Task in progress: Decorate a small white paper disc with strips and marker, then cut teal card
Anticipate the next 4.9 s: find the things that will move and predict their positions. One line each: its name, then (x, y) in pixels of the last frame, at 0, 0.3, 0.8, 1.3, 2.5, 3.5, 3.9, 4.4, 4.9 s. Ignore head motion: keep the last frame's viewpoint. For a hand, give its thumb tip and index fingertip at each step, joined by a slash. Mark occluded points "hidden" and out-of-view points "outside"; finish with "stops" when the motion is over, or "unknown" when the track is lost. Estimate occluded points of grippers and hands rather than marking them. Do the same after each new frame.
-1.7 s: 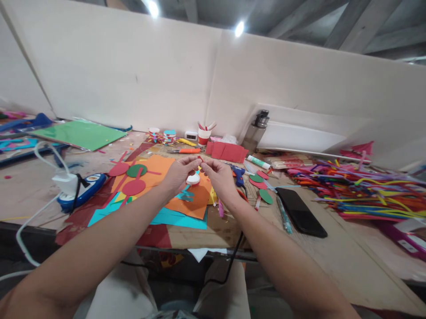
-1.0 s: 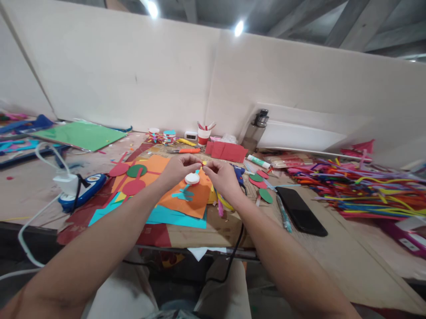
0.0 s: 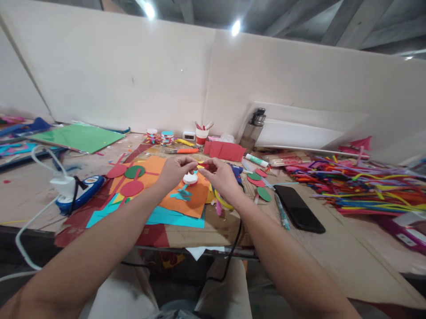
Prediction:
yellow and red handled scissors: (221, 198) (221, 198) (221, 198) hidden (217, 187) (220, 181) stops
small red paper strip: (198, 166) (201, 164) (202, 166) (201, 170) (193, 158) (192, 155) (190, 153) (192, 157) (191, 157)
left hand: (198, 163)/(197, 167) (199, 163)/(198, 166) (202, 166)/(202, 167) (200, 172)/(201, 174) (196, 161)/(194, 165) (187, 156)/(192, 156) (190, 157)/(192, 157) (194, 159)/(194, 160) (194, 159)/(193, 161)
right hand: (199, 168)/(202, 166) (204, 165)/(203, 167) (205, 168)/(205, 173) (203, 170)/(202, 175) (221, 187)/(224, 185) (212, 185)/(208, 182) (213, 183)/(208, 183) (212, 184)/(207, 184) (212, 186)/(210, 189)

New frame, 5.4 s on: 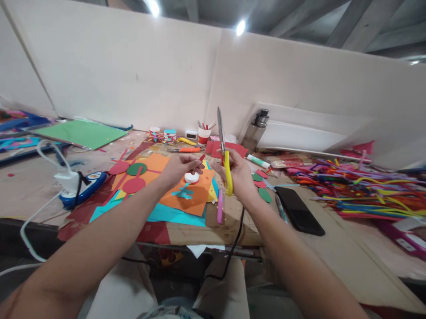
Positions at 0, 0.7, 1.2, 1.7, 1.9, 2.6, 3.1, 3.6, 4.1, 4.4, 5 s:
yellow and red handled scissors: (225, 158) (223, 159) (221, 161) (221, 175) (217, 175) (216, 176) (216, 176) (223, 163) (213, 167) (216, 166) (228, 161)
small red paper strip: (202, 159) (208, 169) (207, 168) (196, 153) (194, 152) (193, 154) (194, 154) (200, 169) (207, 172) (206, 171) (206, 159)
left hand: (203, 161)/(202, 166) (210, 171)/(210, 174) (210, 170)/(209, 174) (197, 154)/(196, 157) (195, 154)/(191, 158) (194, 154)/(192, 157) (195, 154)/(193, 157) (203, 166)/(202, 168) (208, 177)/(204, 178) (208, 174)/(204, 175) (208, 161)/(206, 164)
right hand: (212, 164)/(217, 155) (210, 165)/(217, 154) (208, 167)/(213, 156) (211, 173)/(211, 169) (208, 177)/(212, 181) (204, 178)/(215, 187) (205, 178)/(215, 189) (210, 169)/(214, 162) (208, 175)/(208, 159) (209, 171)/(212, 157) (215, 161)/(224, 153)

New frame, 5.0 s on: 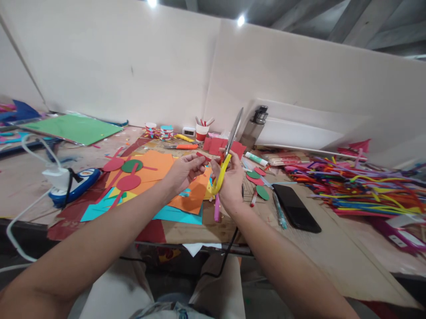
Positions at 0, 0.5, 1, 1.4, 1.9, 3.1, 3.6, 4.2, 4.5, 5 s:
yellow and red handled scissors: (226, 158) (215, 159) (215, 172) (213, 174) stops
small red paper strip: (203, 156) (197, 152) (186, 149) (184, 149) stops
left hand: (205, 158)/(203, 161) (194, 151)/(192, 153) (179, 146)/(178, 147) stops
right hand: (212, 158)/(221, 150) (205, 161)/(209, 154) (205, 173)/(212, 179) (203, 177)/(213, 185) (203, 178)/(213, 186) (203, 178)/(211, 185) (203, 178)/(212, 185) stops

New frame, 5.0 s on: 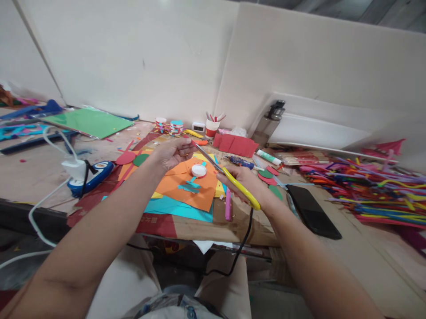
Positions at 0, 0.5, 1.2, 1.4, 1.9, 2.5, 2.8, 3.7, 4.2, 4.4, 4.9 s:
yellow and red handled scissors: (226, 173) (224, 174) (225, 173) (225, 174) (226, 174) (227, 174) (241, 154) (240, 155) (235, 161) (232, 173) (229, 175)
small red paper strip: (193, 144) (193, 143) (193, 143) (193, 143) (193, 144) (192, 143) (206, 156) (222, 168) (208, 163) (198, 159) (198, 159)
left hand: (189, 142)/(189, 141) (189, 141)/(188, 140) (190, 141)/(189, 141) (190, 141)/(189, 141) (190, 142)/(190, 141) (189, 139)/(189, 139) (209, 162)/(206, 164) (222, 168)/(220, 172) (212, 159)/(208, 162) (205, 155)/(201, 158) (203, 157)/(201, 159)
right hand: (215, 175)/(227, 183) (215, 177)/(224, 183) (215, 176)/(226, 184) (215, 176)/(227, 184) (215, 175)/(229, 184) (219, 177)/(225, 181) (223, 164)/(229, 154) (221, 160)/(232, 151) (224, 169)/(225, 156) (222, 173)/(221, 170) (219, 179)/(225, 184)

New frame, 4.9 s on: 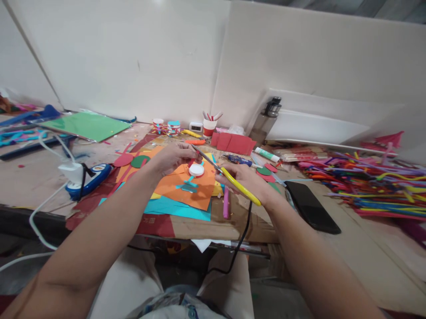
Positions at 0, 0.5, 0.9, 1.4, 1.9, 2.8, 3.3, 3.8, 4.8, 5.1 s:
yellow and red handled scissors: (225, 173) (225, 172) (225, 172) (228, 174) (228, 179) (230, 184) (228, 186) (228, 184) (232, 187) (232, 187)
small red paper strip: (194, 159) (195, 159) (194, 159) (196, 160) (202, 166) (201, 165) (212, 176) (206, 185) stops
left hand: (198, 156)/(197, 159) (199, 156)/(198, 159) (198, 156)/(198, 159) (200, 154)/(197, 158) (208, 163)/(203, 165) (208, 160)/(200, 165) (214, 176)/(209, 179) (212, 184)/(209, 188) (198, 165)/(192, 167) (197, 171)/(193, 169)
right hand: (215, 177)/(222, 182) (216, 177)/(222, 182) (216, 177)/(222, 183) (218, 171)/(222, 174) (230, 181)/(232, 178) (226, 172)/(231, 175) (229, 183)/(228, 179) (230, 181)/(231, 179) (243, 156)/(238, 160) (243, 156)/(237, 160)

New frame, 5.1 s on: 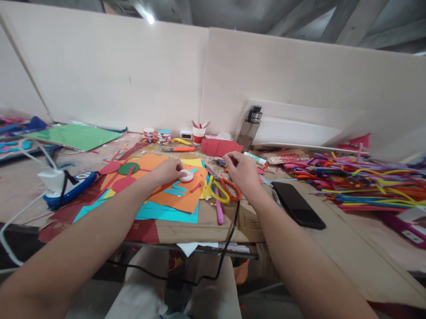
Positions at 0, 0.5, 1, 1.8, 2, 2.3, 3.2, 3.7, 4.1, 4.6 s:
white paper disc with teal strips: (186, 175) (184, 176) (191, 161) (188, 159) (186, 158) (181, 155) (179, 157) (183, 156) (184, 163) (192, 163)
white marker pen with red end: hidden hidden hidden (252, 197) (252, 197) (252, 197) (252, 197) (252, 176) (251, 152) (214, 161)
left hand: (185, 175)/(181, 174) (180, 171)/(178, 174) (187, 156)/(185, 159) (185, 156)/(185, 157) (182, 155)/(183, 154) (178, 154)/(179, 152) (178, 153)/(178, 151) (183, 152)/(181, 151) (184, 158)/(181, 158) (192, 161)/(196, 157)
right hand: (227, 157)/(223, 161) (225, 159)/(221, 164) (202, 168)/(201, 172) (244, 146)/(242, 146) (241, 150)/(238, 150) (232, 159)/(230, 158) (251, 158)/(247, 159) (248, 187)/(248, 193) (237, 155)/(239, 157) (200, 150)/(205, 150)

